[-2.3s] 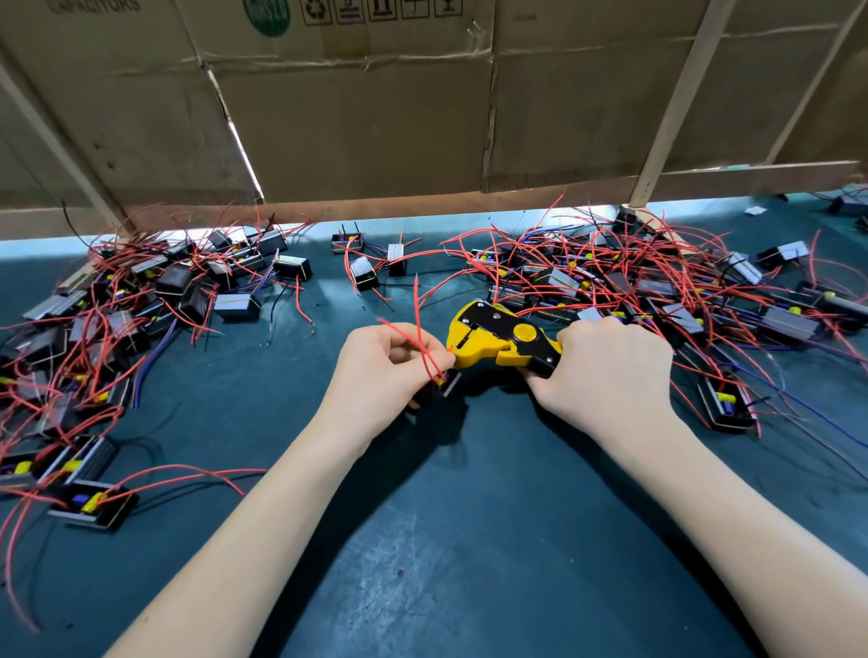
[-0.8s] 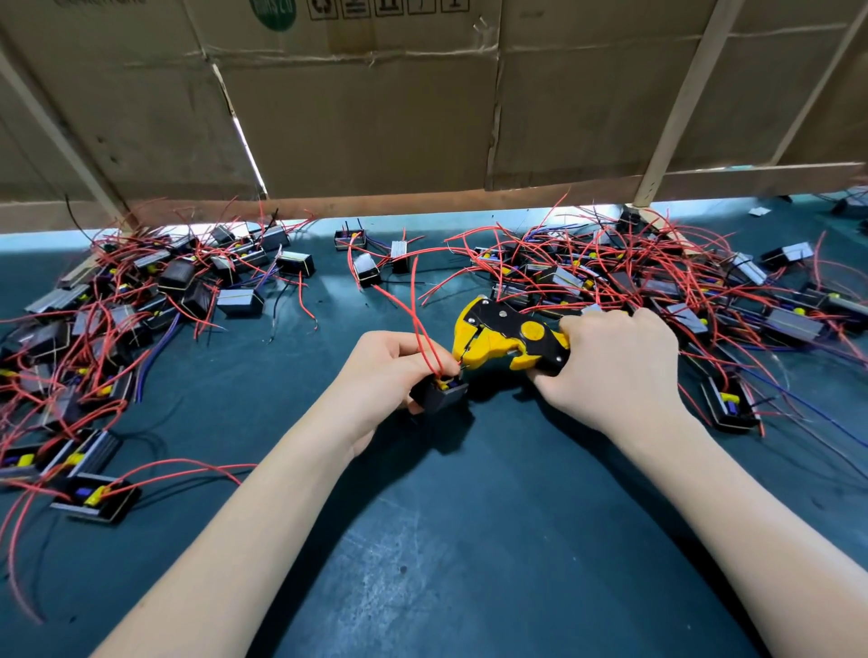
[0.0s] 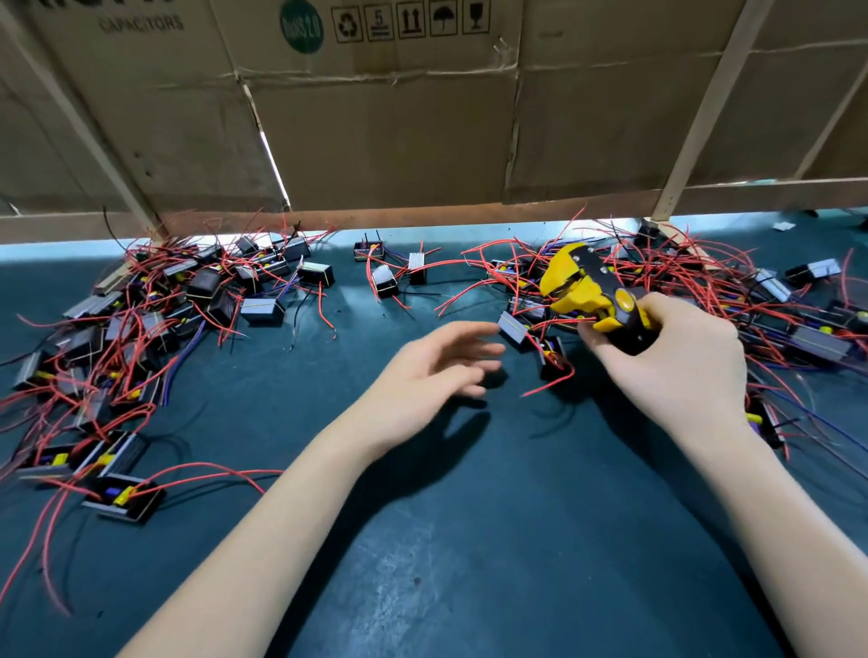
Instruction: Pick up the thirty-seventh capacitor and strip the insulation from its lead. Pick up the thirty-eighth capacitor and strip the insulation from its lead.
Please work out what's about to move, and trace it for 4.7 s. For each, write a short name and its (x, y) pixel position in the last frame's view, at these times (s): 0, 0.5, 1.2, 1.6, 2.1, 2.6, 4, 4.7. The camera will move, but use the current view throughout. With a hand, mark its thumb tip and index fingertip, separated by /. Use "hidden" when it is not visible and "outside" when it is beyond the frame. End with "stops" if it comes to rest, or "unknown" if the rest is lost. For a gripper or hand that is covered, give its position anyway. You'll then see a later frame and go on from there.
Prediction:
yellow and black wire stripper: (610, 304) (565, 352) (579, 340) (552, 356) (616, 317) (708, 265) (576, 325) (561, 330)
black capacitor with red, black and blue leads: (262, 311) (296, 324) (345, 343) (437, 382) (445, 395) (453, 401) (406, 453) (413, 459)
left hand: (468, 374)/(497, 332) (282, 341)/(280, 294) (382, 353)/(376, 342) (455, 356)/(450, 377) (416, 311)/(406, 360) (446, 338)/(453, 337) (482, 342)/(485, 388) (482, 345)/(485, 395)
right hand: (587, 322)/(631, 343) (540, 337)/(533, 389) (550, 316)/(551, 383) (517, 381)/(531, 416) (582, 296)/(591, 357) (725, 225)/(641, 323) (547, 339)/(604, 357) (539, 350)/(608, 356)

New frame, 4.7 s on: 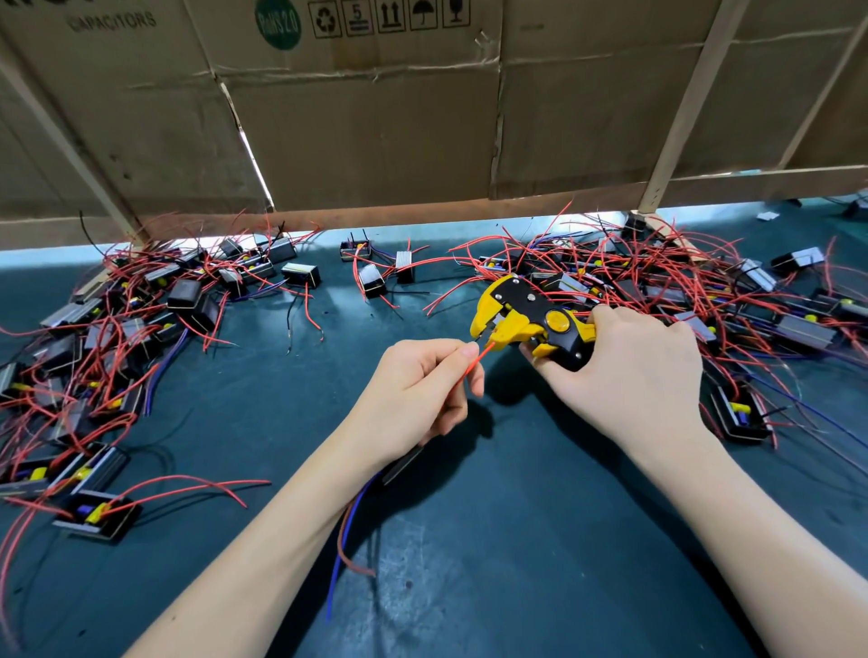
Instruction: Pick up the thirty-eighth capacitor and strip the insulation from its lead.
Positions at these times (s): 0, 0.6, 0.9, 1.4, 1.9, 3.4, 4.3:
yellow and black wire stripper: (549, 326) (544, 333) (553, 326) (549, 331) (545, 336) (578, 307) (602, 313)
black capacitor with red, black and blue leads: (400, 463) (397, 466) (394, 457) (397, 459) hidden (391, 438) (567, 333)
left hand: (469, 343)/(474, 394) (472, 350)/(473, 401) (467, 343)/(448, 382) (454, 331)/(425, 371) (454, 337)/(428, 376) (437, 391)/(403, 398) (237, 347)/(227, 330)
right hand: (528, 347)/(596, 351) (520, 354)/(591, 373) (527, 346)/(592, 361) (527, 349)/(585, 361) (522, 358)/(593, 377) (547, 324)/(605, 355) (592, 284)/(541, 372)

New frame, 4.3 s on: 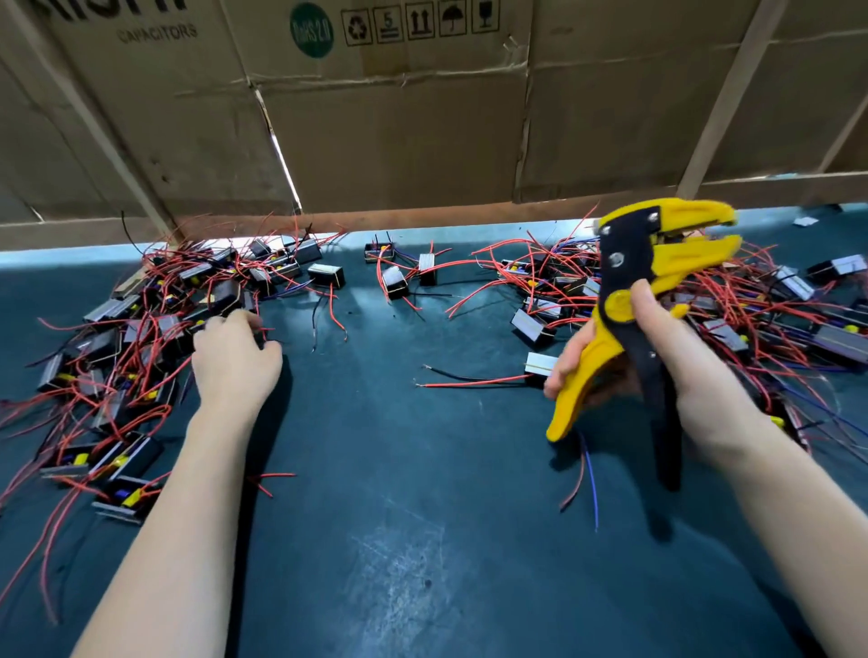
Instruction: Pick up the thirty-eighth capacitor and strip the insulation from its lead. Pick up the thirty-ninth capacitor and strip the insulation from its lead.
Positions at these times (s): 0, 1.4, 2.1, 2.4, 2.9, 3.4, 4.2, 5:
yellow and black wire stripper: (631, 319) (567, 358) (549, 368) (557, 348) (573, 335) (569, 338) (559, 339) (579, 330)
black capacitor with red and black leads: hidden (413, 370) (428, 378) (429, 383) (430, 407) (431, 421) (447, 433) (457, 452)
left hand: (265, 344)/(256, 328) (447, 367)/(442, 359) (454, 379)/(469, 376) (467, 386)/(475, 386) (456, 384)/(458, 386) (470, 359)/(466, 369) (477, 372)/(476, 381) (483, 436)/(496, 419)
right hand: (622, 289)/(566, 377) (511, 383)/(508, 403) (508, 384)/(496, 422) (514, 374)/(552, 400) (544, 347)/(586, 376) (543, 350)/(600, 368) (559, 372)/(616, 358) (572, 351)/(629, 348)

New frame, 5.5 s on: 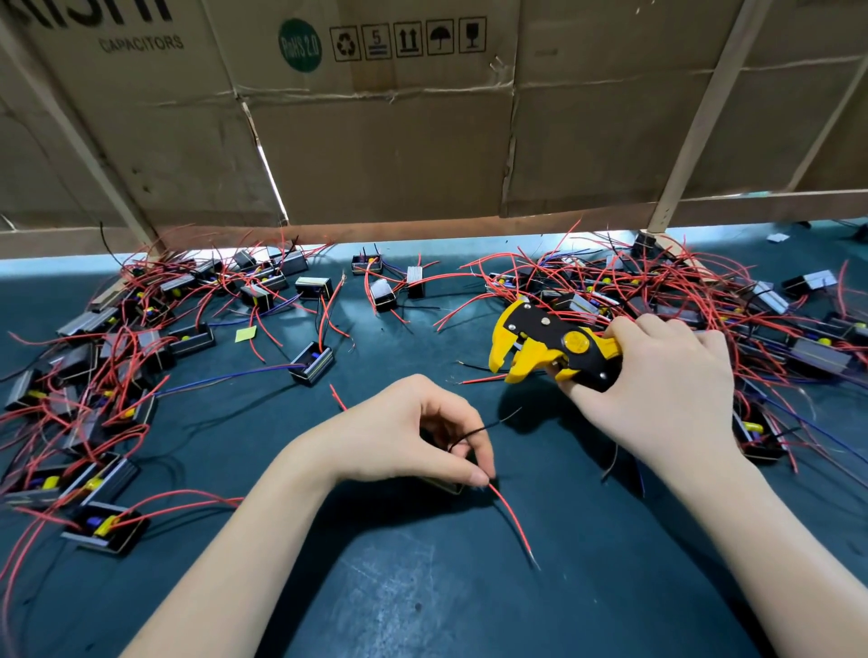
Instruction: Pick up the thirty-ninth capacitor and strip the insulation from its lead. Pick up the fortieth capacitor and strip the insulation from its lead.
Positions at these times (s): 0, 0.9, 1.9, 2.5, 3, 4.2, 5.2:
yellow and black wire stripper: (566, 347) (572, 342) (572, 349) (571, 348) (612, 309) (583, 338) (593, 334)
black capacitor with red and black leads: (445, 478) (463, 455) (451, 462) (458, 390) (500, 361) (497, 355) (497, 355)
black capacitor with red, black and blue leads: (312, 362) (312, 362) (312, 362) (312, 362) (312, 362) (427, 416) (431, 437)
left hand: (485, 478)/(484, 471) (471, 393)/(478, 384) (464, 402)/(475, 395) (403, 366)/(413, 326) (480, 401)/(488, 347) (463, 373)/(467, 386) (459, 365)/(468, 326)
right hand: (563, 375)/(617, 359) (573, 372)/(625, 360) (552, 371)/(627, 396) (569, 384)/(613, 355) (578, 327)/(619, 348) (570, 362)/(619, 357) (570, 350)/(629, 365)

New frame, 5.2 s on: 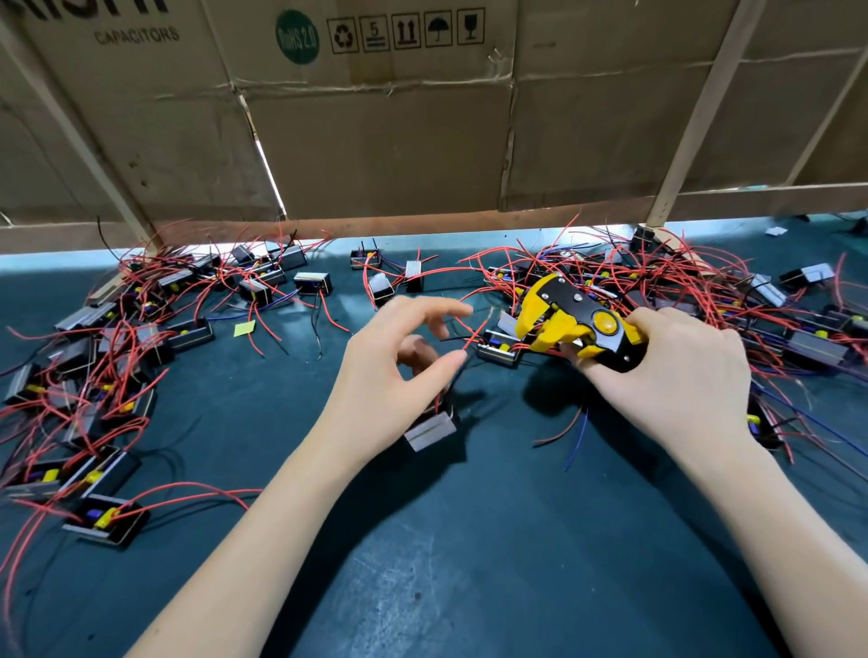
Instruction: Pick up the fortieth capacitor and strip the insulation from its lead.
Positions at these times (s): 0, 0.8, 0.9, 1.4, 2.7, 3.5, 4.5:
yellow and black wire stripper: (591, 327) (573, 336) (573, 336) (573, 337) (570, 341) (560, 374) (573, 372)
black capacitor with red, black and blue leads: (430, 427) (441, 442) (442, 443) (441, 443) (428, 450) (510, 394) (510, 394)
left hand: (458, 357)/(466, 318) (483, 379)/(481, 393) (484, 381)/(483, 396) (475, 379)/(476, 394) (480, 390)/(475, 403) (215, 320)/(184, 286) (402, 374)/(392, 376)
right hand: (569, 342)/(627, 357) (555, 353)/(607, 354) (556, 352)/(608, 354) (558, 356)/(606, 356) (556, 369)/(618, 385) (538, 376)/(516, 423) (530, 425)/(507, 413)

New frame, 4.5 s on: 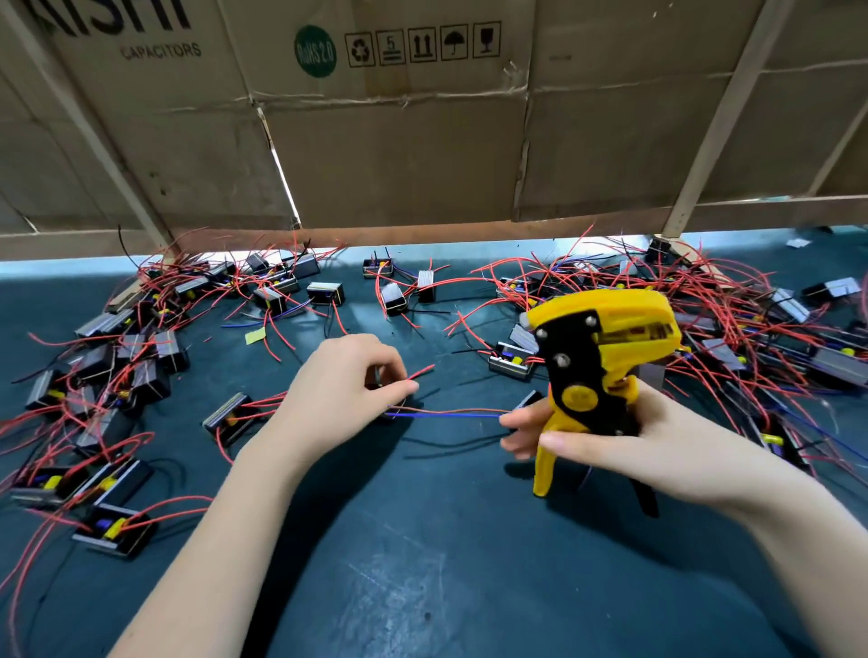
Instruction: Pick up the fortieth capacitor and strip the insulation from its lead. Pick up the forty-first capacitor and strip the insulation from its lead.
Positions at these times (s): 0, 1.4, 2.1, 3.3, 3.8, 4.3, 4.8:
yellow and black wire stripper: (590, 391) (591, 345) (591, 348) (559, 331) (568, 344) (558, 352) (560, 349)
black capacitor with red, black and blue leads: (530, 407) (531, 412) (464, 391) (496, 354) stops
black capacitor with red and black leads: (380, 383) (431, 434) (384, 394) (438, 445) (466, 447) (469, 450) (463, 456)
left hand: (415, 386)/(404, 388) (461, 419)/(450, 419) (415, 352)/(404, 347) (456, 408)/(450, 406) (488, 403)/(488, 403) (490, 405)/(489, 407) (496, 413)/(492, 416)
right hand: (545, 445)/(522, 431) (582, 356)/(609, 369) (566, 379)/(609, 384) (531, 349)/(567, 370) (570, 375)/(617, 357) (571, 374)/(604, 373) (564, 372)/(604, 358)

